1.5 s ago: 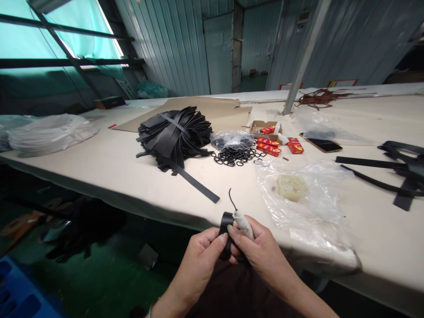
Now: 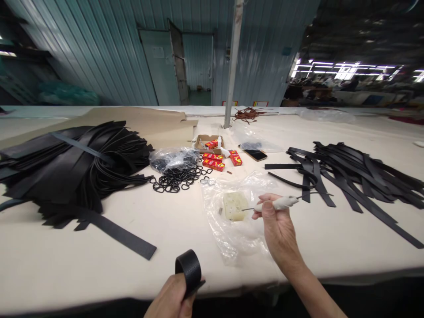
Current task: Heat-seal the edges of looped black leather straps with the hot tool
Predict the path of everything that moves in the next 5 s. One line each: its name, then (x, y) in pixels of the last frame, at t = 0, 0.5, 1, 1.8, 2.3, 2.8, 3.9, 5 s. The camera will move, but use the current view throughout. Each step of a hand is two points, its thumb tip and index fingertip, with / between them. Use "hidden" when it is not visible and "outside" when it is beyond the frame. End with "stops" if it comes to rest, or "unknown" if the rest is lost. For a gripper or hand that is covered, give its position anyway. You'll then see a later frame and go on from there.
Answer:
white-wrapped tool with metal tips: (280, 204) (263, 209) (265, 192) (254, 284) (227, 274) (261, 271) outside outside
black leather strap: (186, 273) (183, 265) (173, 292) outside outside outside outside outside
right hand: (268, 199)/(262, 198) (251, 209)/(252, 208) (250, 191)/(254, 197) (244, 277)/(233, 288) (210, 278)/(213, 304) (247, 253)/(249, 295) outside outside

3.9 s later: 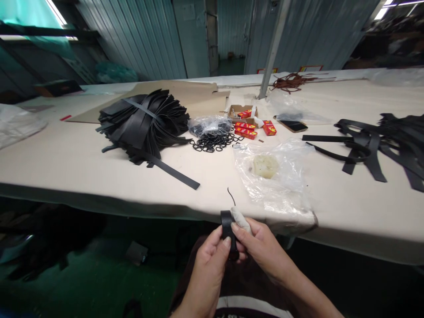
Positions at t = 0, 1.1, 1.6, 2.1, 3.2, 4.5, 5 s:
white-wrapped tool with metal tips: (240, 221) (266, 227) (376, 182) (262, 159) (174, 175) (203, 147) (204, 148)
black leather strap: (228, 229) (250, 225) (347, 174) hidden hidden hidden hidden
black leather strap: (170, 170) (170, 170) (170, 170) (171, 171) (185, 194) (169, 191) (173, 190)
right hand: (231, 223)/(234, 236) (255, 226)/(257, 236) (368, 157)/(373, 173) (243, 159)/(241, 175) (176, 184)/(179, 180) (203, 149)/(206, 146) (201, 150)/(204, 148)

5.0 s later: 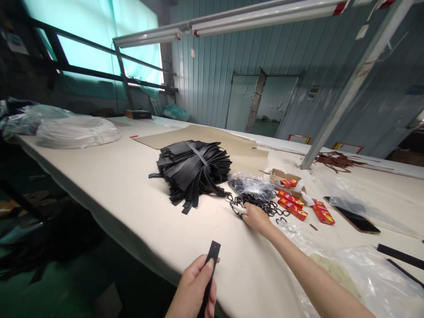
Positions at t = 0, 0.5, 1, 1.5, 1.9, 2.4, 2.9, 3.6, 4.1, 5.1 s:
white-wrapped tool with metal tips: (244, 212) (248, 215) (256, 278) outside outside outside outside outside outside outside
black leather strap: (210, 269) (222, 255) (236, 296) outside outside outside outside outside outside outside
black D-ring: hidden (238, 222) (243, 282) outside outside outside outside outside outside hidden
left hand: (218, 257)/(220, 266) (227, 243)/(231, 254) (239, 293)/(247, 316) outside outside outside outside outside outside outside
right hand: (240, 213)/(243, 211) (238, 219)/(239, 223) (241, 278)/(241, 284) outside/(258, 316) outside outside outside outside outside outside

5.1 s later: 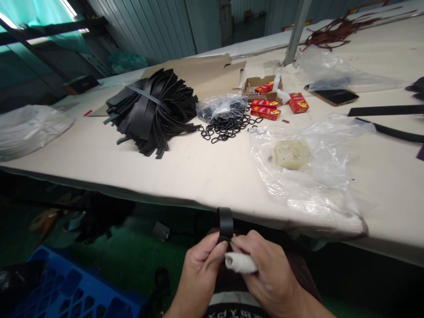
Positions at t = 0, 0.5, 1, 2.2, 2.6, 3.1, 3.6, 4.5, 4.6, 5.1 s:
white-wrapped tool with metal tips: (241, 262) (245, 230) (241, 234) (228, 295) (230, 301) (229, 300) (246, 232) (225, 216) (218, 211) (189, 215)
black leather strap: (226, 224) (226, 235) (224, 238) (225, 233) (226, 235) (225, 233) (225, 228) (203, 232) (195, 229) (163, 225)
left hand: (229, 243)/(236, 235) (230, 241)/(233, 230) (226, 243)/(236, 247) (227, 248)/(233, 239) (229, 248)/(235, 241) (228, 248)/(234, 244) (229, 239)/(238, 240) (206, 232)/(219, 231) (197, 229)/(211, 220) (169, 235)/(186, 231)
right hand: (240, 249)/(232, 247) (230, 231)/(236, 242) (226, 236)/(233, 245) (239, 267)/(230, 262) (241, 274)/(231, 267) (242, 281)/(230, 270) (230, 234)/(232, 240) (205, 222)/(214, 229) (198, 218)/(208, 224) (160, 225)/(181, 228)

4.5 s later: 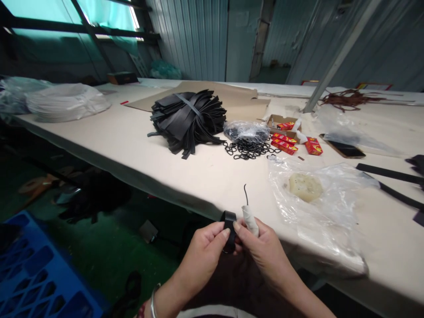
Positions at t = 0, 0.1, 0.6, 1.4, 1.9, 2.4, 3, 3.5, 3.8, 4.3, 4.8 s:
white-wrapped tool with metal tips: (250, 221) (246, 215) (235, 207) (237, 208) (242, 212) (239, 254) (238, 252) (235, 255) (235, 255) (254, 222) (253, 219)
black leather strap: (229, 230) (225, 224) (212, 210) (219, 214) (225, 210) (236, 211) (237, 214) (234, 215) (234, 215) (229, 217) (234, 223)
left hand: (234, 229)/(244, 232) (231, 224)/(241, 220) (219, 219)/(229, 220) (227, 217)/(232, 230) (230, 209)/(236, 220) (238, 220)/(246, 222) (238, 221)/(244, 218) (234, 225)/(242, 219) (233, 225)/(242, 219) (233, 221)/(241, 222) (240, 225)/(248, 231)
right hand: (234, 221)/(236, 231) (230, 216)/(232, 225) (215, 208)/(221, 218) (222, 207)/(229, 220) (234, 212)/(229, 205) (251, 238)/(237, 227) (253, 235)/(236, 230) (248, 237)/(234, 233) (247, 236)/(233, 232) (243, 222)/(239, 222) (237, 219)/(239, 229)

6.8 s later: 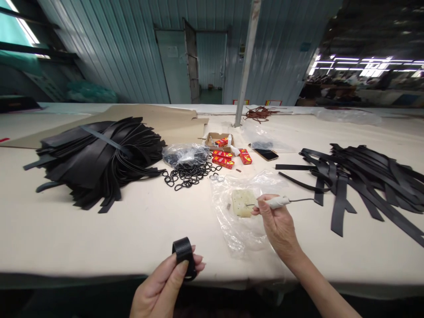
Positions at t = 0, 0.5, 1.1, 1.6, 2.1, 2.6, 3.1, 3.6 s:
white-wrapped tool with metal tips: (275, 203) (272, 203) (293, 215) (264, 261) (254, 266) (253, 282) (246, 282) hidden
black leather strap: (184, 256) (179, 261) (181, 272) (192, 287) (194, 292) (190, 294) (187, 295) (187, 293)
left hand: (187, 262)/(190, 253) (184, 265)/(190, 257) (182, 295)/(196, 280) (191, 311)/(208, 292) (197, 300)/(210, 315) (195, 296)/(205, 316) (189, 295)/(199, 303) (187, 297)/(200, 295)
right hand: (261, 200)/(259, 202) (260, 200)/(259, 203) (278, 202)/(271, 212) (260, 247)/(241, 260) (242, 253)/(232, 263) (238, 268)/(230, 277) (232, 269)/(223, 279) unknown

